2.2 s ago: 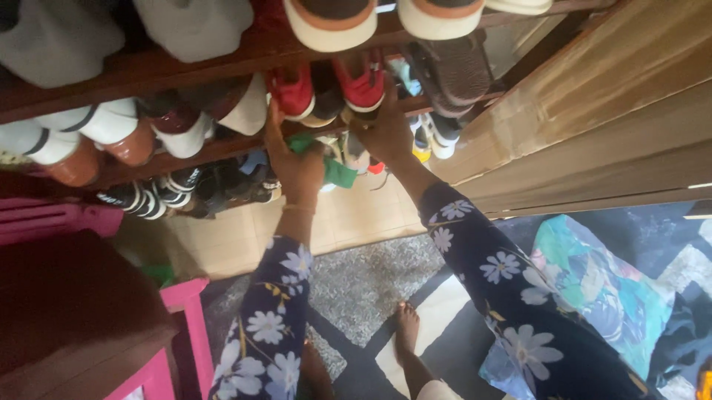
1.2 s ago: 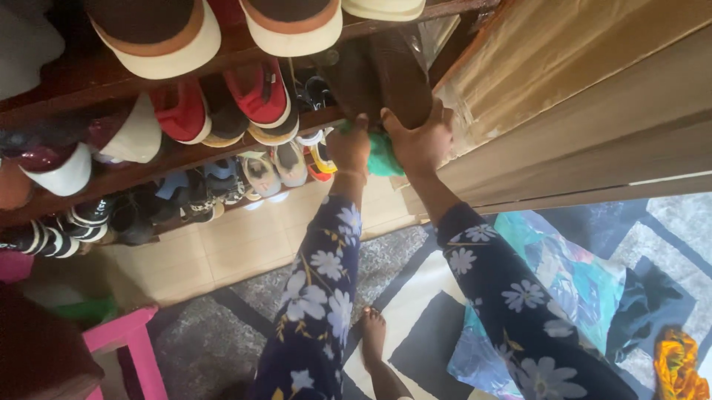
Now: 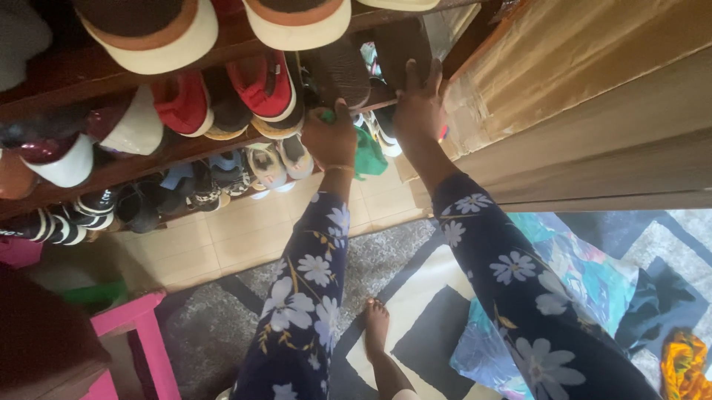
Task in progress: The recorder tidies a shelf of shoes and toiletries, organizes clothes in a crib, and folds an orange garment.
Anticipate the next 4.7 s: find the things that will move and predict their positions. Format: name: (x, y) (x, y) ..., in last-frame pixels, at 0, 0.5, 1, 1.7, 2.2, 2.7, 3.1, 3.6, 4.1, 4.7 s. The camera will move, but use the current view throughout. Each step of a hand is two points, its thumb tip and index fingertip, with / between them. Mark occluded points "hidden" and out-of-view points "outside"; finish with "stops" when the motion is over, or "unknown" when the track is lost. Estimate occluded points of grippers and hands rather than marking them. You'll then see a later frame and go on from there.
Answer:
green cloth: (368, 153) (329, 188) (230, 181) (349, 147) (361, 103) (238, 187) (112, 212) (129, 197) (179, 179) (229, 174)
red sneaker: (184, 103) (184, 103) (185, 103) (338, 69) (334, 69) (355, 89) stops
red sneaker: (263, 86) (263, 86) (260, 91) (401, 56) (395, 55) (411, 74) stops
black shoe with tan sole: (226, 111) (226, 111) (226, 111) (226, 111) (226, 111) (210, 113) (194, 126) (186, 120) (179, 113) (232, 106)
black shoe with tan sole: (281, 126) (281, 126) (281, 126) (281, 126) (281, 126) (251, 112) (220, 123) (220, 123) (242, 114) (278, 109)
left hand: (342, 100)/(331, 113) (305, 138)/(282, 138) (213, 131)/(171, 94) (347, 100)/(331, 57) (360, 110)/(346, 47) (200, 122)/(201, 135) (89, 140)/(42, 139) (111, 139)/(78, 120) (236, 134)/(192, 83) (266, 121)/(237, 80)
right hand: (398, 94)/(409, 60) (293, 117)/(305, 61) (273, 116)/(266, 79) (403, 78)/(415, 44) (408, 78)/(417, 32) (283, 124)/(270, 96) (70, 151)/(99, 118) (158, 119)/(164, 84) (264, 107)/(271, 69) (300, 113)/(311, 70)

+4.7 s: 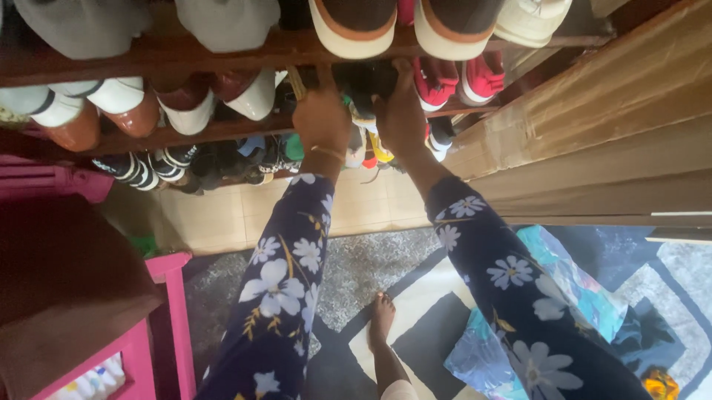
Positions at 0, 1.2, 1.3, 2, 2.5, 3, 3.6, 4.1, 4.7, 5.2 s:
green cloth: (295, 147) (394, 172) (348, 114) (303, 103) (264, 64) (203, 75) (424, 82) (496, 22) outside (554, 80)
dark sneaker with orange and white sole: (354, 22) (354, 22) (354, 22) outside outside outside outside stops
dark sneaker with orange and white sole: (456, 24) (456, 24) (456, 24) outside outside outside outside stops
cream high-top sneaker: (531, 22) (531, 22) outside (510, 19) (510, 19) (510, 19) (504, 4) outside outside outside
left hand: (335, 101)/(318, 60) (410, 113)/(432, 50) (442, 96)/(472, 32) (396, 23)/outside (350, 27)/outside (308, 7)/outside (547, 30)/outside outside outside outside
right hand: (376, 99)/(398, 60) (504, 64)/(517, 42) outside (458, 12)/outside outside outside outside outside (581, 1)/outside outside

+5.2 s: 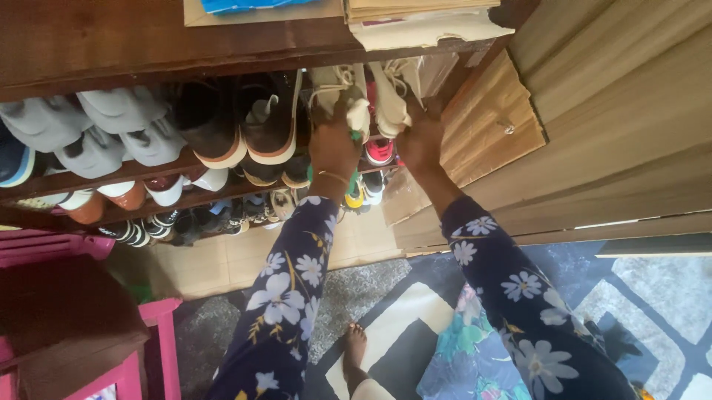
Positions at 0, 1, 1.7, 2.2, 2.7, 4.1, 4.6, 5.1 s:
green cloth: (353, 178) (170, 219) (104, 299) (100, 323) (105, 322) outside outside outside
dark sneaker with orange and white sole: (208, 121) (216, 119) (214, 150) stops
dark sneaker with orange and white sole: (268, 117) (263, 105) (263, 144) stops
cream high-top sneaker: (338, 96) (324, 128) stops
cream high-top sneaker: (395, 98) (376, 124) stops
small red patterned sock: hidden hidden hidden (215, 253) (169, 265) (171, 349) outside outside
left hand: (360, 135)/(346, 87) (220, 189)/(204, 130) (108, 252)/(99, 234) (99, 289)/(115, 264) (101, 286)/(112, 260) (137, 368)/(137, 352) outside outside
right hand: (409, 124)/(406, 89) (259, 148)/(244, 120) (159, 230)/(150, 218) (211, 248)/(208, 247) (145, 269)/(162, 248) (182, 337)/(180, 305) (160, 383)/(153, 348) outside

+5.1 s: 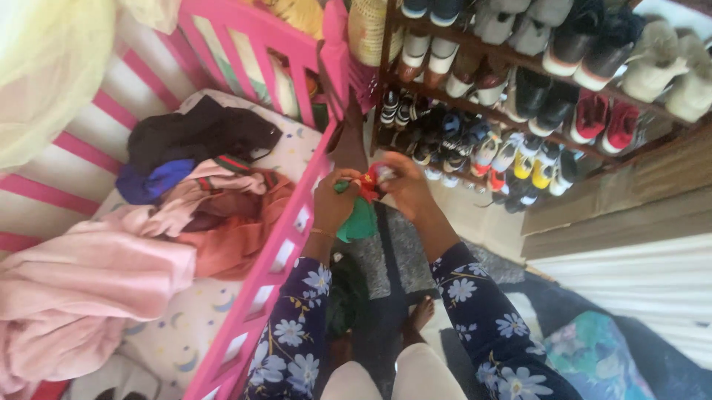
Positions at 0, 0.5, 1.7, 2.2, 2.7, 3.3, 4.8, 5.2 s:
green cloth: (357, 219) (336, 258) (389, 207) (433, 145) (537, 64) (508, 37) outside outside
small red patterned sock: (372, 182) (377, 223) (343, 248) stops
left hand: (359, 183)/(357, 177) (346, 222)/(341, 211) (333, 156)/(336, 179) (364, 122)/(370, 114) (483, 57)/(484, 35) (440, 12)/(441, 20) outside outside
right hand: (387, 185)/(388, 157) (375, 224)/(378, 215) (447, 184)/(436, 183) (482, 155)/(488, 132) (575, 72)/(585, 63) (557, 16)/(558, 19) outside outside

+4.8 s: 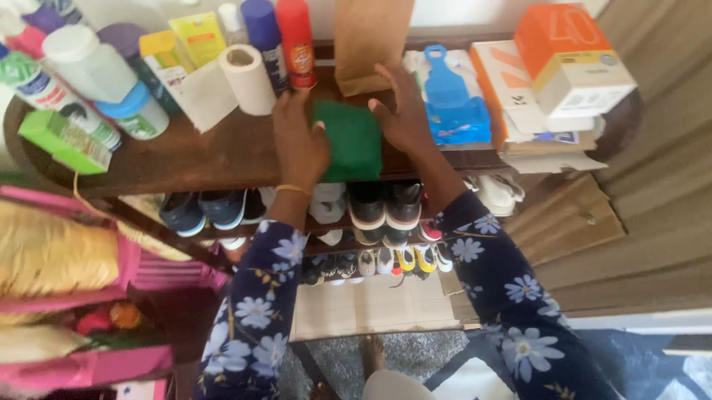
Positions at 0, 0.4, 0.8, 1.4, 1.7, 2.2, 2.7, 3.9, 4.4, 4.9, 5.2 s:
green cloth: (348, 140) (352, 142) (383, 154) hidden hidden hidden hidden hidden hidden hidden hidden
left hand: (318, 123)/(302, 94) (343, 147)/(337, 127) (257, 190)/(246, 162) outside outside outside outside outside outside outside outside
right hand: (371, 103)/(374, 79) (357, 135)/(351, 118) (290, 142)/(289, 133) outside outside outside outside outside outside outside outside

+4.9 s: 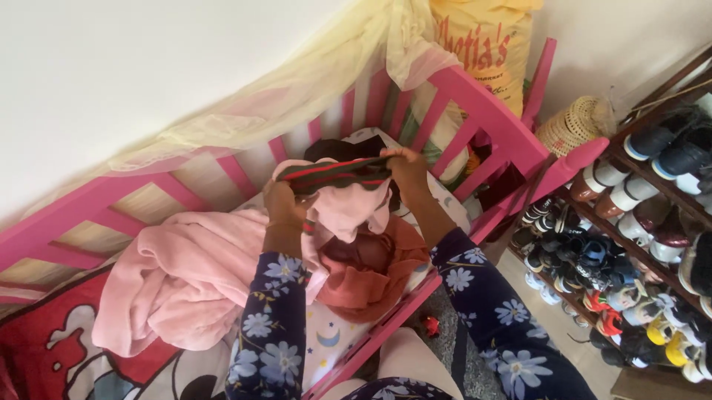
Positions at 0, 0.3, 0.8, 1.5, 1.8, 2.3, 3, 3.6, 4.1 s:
pink sweater with green and red striped trim: (343, 202) (344, 193) (338, 184) (285, 148) (311, 187) (325, 220) (315, 208) (294, 176) (310, 231)
left hand: (289, 171)/(291, 167) (295, 166)/(273, 148) (273, 147)/(279, 142) (211, 117)/(212, 114) (288, 241)/(291, 233) (307, 253)/(299, 242) (271, 240)/(274, 238) (207, 196)/(199, 196) (191, 207)/(184, 222)
right hand: (390, 161)/(386, 155) (408, 138)/(409, 132) (395, 136)/(394, 110) (350, 96)/(350, 86) (371, 182)/(370, 178) (365, 229)/(361, 224) (357, 168)/(359, 167) (390, 125)/(393, 113) (399, 147)/(400, 144)

